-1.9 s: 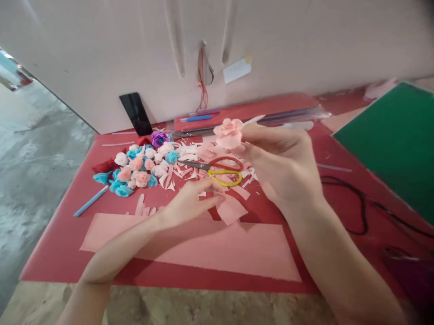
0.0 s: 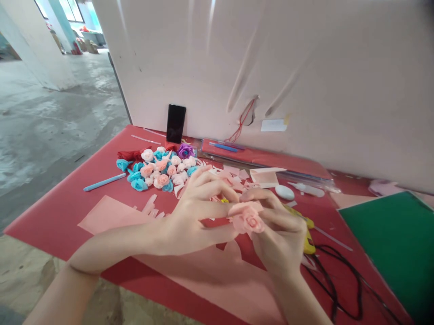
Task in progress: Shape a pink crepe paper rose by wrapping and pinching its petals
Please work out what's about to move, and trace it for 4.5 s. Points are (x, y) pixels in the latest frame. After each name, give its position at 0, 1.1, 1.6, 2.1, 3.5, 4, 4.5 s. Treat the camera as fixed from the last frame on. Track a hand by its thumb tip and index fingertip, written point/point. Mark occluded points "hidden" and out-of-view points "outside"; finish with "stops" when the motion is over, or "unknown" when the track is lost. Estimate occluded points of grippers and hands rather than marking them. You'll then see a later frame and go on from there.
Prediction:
pink crepe paper rose: (252, 220) (238, 203) (231, 201) (247, 206) (230, 200) (233, 211) (235, 228)
pink crepe paper petal: (239, 217) (227, 201) (223, 199) (237, 213) (227, 214) (234, 228) (240, 250)
left hand: (248, 214)/(247, 224) (243, 206)/(247, 222) (245, 217)/(248, 220) (246, 219)/(255, 231) (242, 212)/(224, 217) (245, 231)/(228, 219) (248, 240)/(220, 227)
right hand: (241, 212)/(240, 221) (236, 210)/(238, 210) (238, 211)/(238, 219) (252, 213)/(251, 220) (243, 219)/(242, 230) (247, 225)/(246, 232) (256, 234)/(249, 247)

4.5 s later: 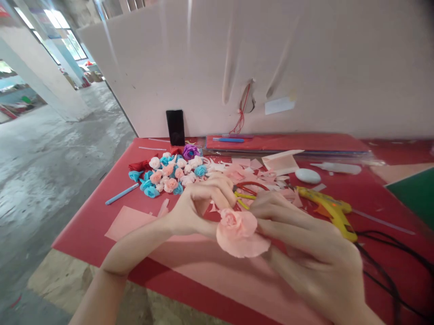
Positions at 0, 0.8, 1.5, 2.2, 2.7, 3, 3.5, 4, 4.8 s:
pink crepe paper rose: (235, 223) (248, 207) (251, 218) (244, 211) (239, 217) (239, 219) (234, 226) (232, 229) (229, 230)
pink crepe paper petal: (241, 245) (256, 222) (253, 240) (247, 233) (250, 241) (252, 242) (241, 250) (238, 249) (238, 249)
left hand: (246, 233)/(221, 224) (241, 208)/(241, 210) (229, 217)/(227, 229) (236, 223)/(230, 224) unknown
right hand: (261, 226)/(247, 241) (249, 220)/(249, 231) (249, 220)/(239, 236) (250, 223)/(244, 236) (253, 225)/(244, 245) (255, 229)/(246, 243) (259, 235)/(248, 248) (258, 237)/(250, 250) (255, 233)/(245, 246)

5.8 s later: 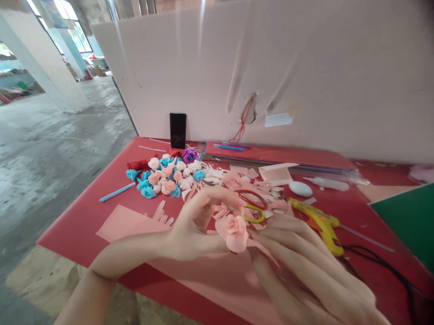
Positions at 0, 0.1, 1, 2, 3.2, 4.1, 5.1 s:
pink crepe paper rose: (233, 229) (234, 229) (232, 245) (235, 231) (231, 221) (245, 238) (250, 221)
left hand: (253, 244)/(248, 212) (254, 241)/(249, 212) (250, 250)/(241, 227) (254, 250)/(248, 209) (251, 242)/(249, 204) (252, 248)/(263, 217) (256, 236)/(251, 196)
right hand: (253, 235)/(248, 252) (255, 233)/(251, 254) (241, 238)/(237, 253) (252, 231)/(250, 249) (236, 234)/(238, 241) (244, 248)/(241, 252) (238, 229)/(240, 227)

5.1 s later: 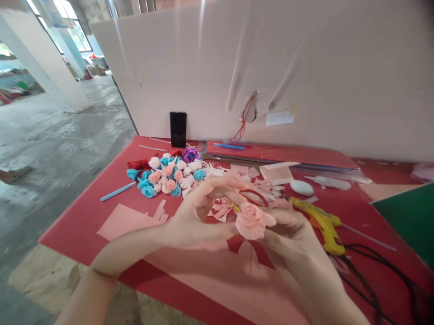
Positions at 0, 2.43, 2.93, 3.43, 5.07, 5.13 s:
pink crepe paper rose: (251, 219) (240, 222) (237, 221) (235, 225) (245, 247) (244, 247)
right hand: (239, 228)/(241, 226) (229, 228)/(231, 237) (234, 229)/(239, 241) (248, 238)/(242, 250) (273, 244)/(251, 234) (269, 254)/(249, 242)

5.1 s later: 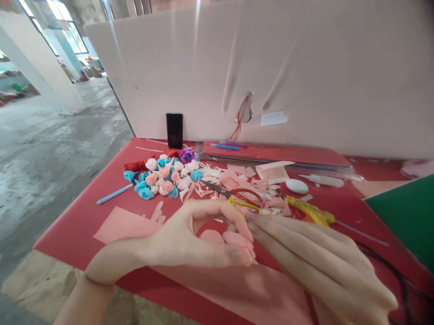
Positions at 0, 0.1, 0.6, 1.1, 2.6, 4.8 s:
pink crepe paper rose: (239, 246) (238, 247) (235, 246) hidden (261, 217) (278, 241)
left hand: (253, 262)/(245, 250) (252, 266)/(244, 252) (255, 265)/(237, 253) (230, 207)/(251, 228) (225, 203)/(243, 196) (251, 252)/(249, 259)
right hand: (266, 243)/(245, 233) (263, 253)/(243, 241) (270, 256)/(238, 242) unknown

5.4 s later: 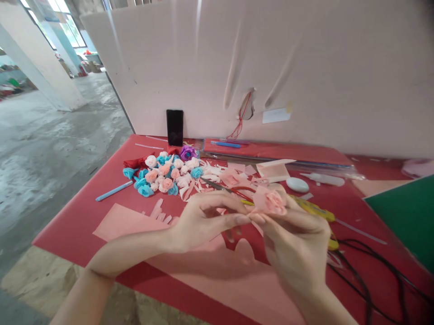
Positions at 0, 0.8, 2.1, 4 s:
pink crepe paper rose: (271, 201) (325, 201) (255, 207) (244, 217)
left hand: (260, 219)/(250, 223) (260, 231)/(263, 234) (226, 202)/(235, 201) unknown
right hand: (243, 207)/(247, 214) (274, 203)/(285, 207) (253, 207)/(245, 221) (257, 217)/(251, 243)

